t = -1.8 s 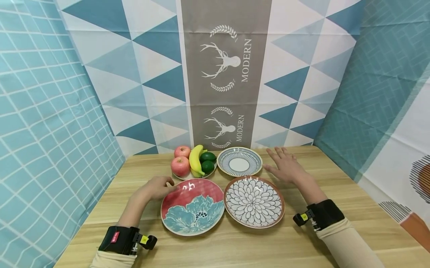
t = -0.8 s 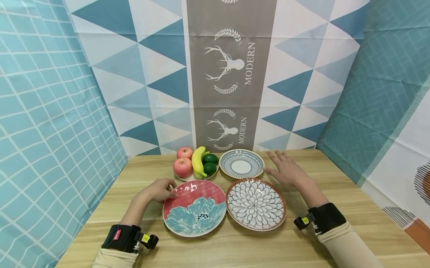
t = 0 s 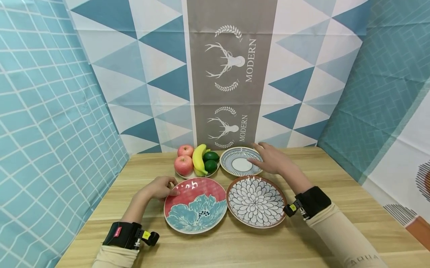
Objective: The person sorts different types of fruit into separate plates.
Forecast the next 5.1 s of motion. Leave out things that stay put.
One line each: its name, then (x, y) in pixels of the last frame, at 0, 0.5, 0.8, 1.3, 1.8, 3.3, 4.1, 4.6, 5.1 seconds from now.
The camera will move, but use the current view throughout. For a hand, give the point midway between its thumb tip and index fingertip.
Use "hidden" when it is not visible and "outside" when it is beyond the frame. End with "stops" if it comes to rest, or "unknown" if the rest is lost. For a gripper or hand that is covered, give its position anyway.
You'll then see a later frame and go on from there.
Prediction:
right hand: (247, 152) (231, 151) (221, 152) (210, 158) (206, 163) (201, 169) (203, 168) (205, 165) (203, 164)

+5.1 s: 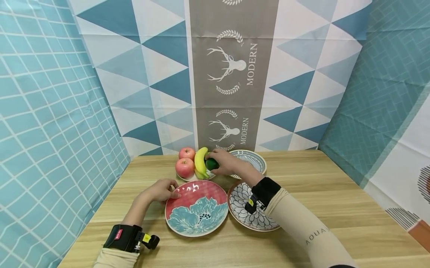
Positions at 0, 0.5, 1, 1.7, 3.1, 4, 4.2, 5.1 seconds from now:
dark green lime: (212, 164) (205, 169) (196, 178) (190, 193) (188, 213) (188, 214) stops
right hand: (204, 167) (196, 172) (188, 183) (182, 198) (180, 218) (179, 220) (179, 220) (179, 223)

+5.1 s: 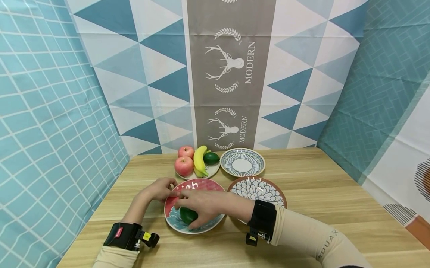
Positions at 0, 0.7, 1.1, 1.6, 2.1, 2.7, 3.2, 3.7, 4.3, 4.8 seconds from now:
right hand: (178, 221) (177, 210) (182, 200) (187, 188) (190, 180) (196, 170) (200, 163) (203, 160) (204, 159) (203, 156)

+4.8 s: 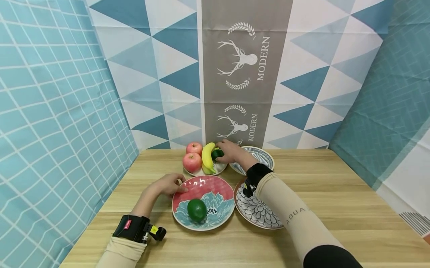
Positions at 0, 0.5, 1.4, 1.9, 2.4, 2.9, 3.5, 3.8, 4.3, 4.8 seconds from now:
dark green lime: (217, 155) (216, 155) (216, 155) (215, 155) (216, 153) (219, 151) (220, 151) (219, 152) (215, 159) (216, 169)
right hand: (212, 153) (210, 154) (211, 155) (212, 155) (212, 154) (215, 152) (216, 153) (213, 153) (209, 161) (209, 170)

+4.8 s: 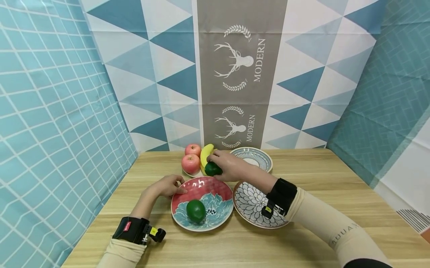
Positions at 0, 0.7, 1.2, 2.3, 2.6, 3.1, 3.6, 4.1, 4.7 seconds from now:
dark green lime: (214, 169) (213, 179) (215, 188) (214, 205) stops
right hand: (207, 171) (206, 183) (208, 191) (207, 208) (207, 209) (206, 208) (207, 207) (214, 195) (223, 181)

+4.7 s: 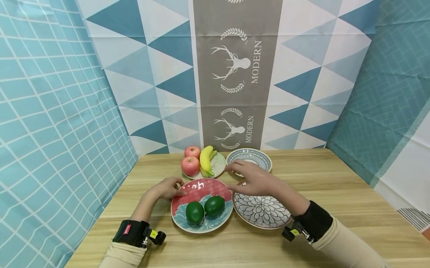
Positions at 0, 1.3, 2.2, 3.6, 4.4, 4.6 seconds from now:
right hand: (222, 182) (232, 178) (248, 173) (265, 185) (268, 180) (268, 180)

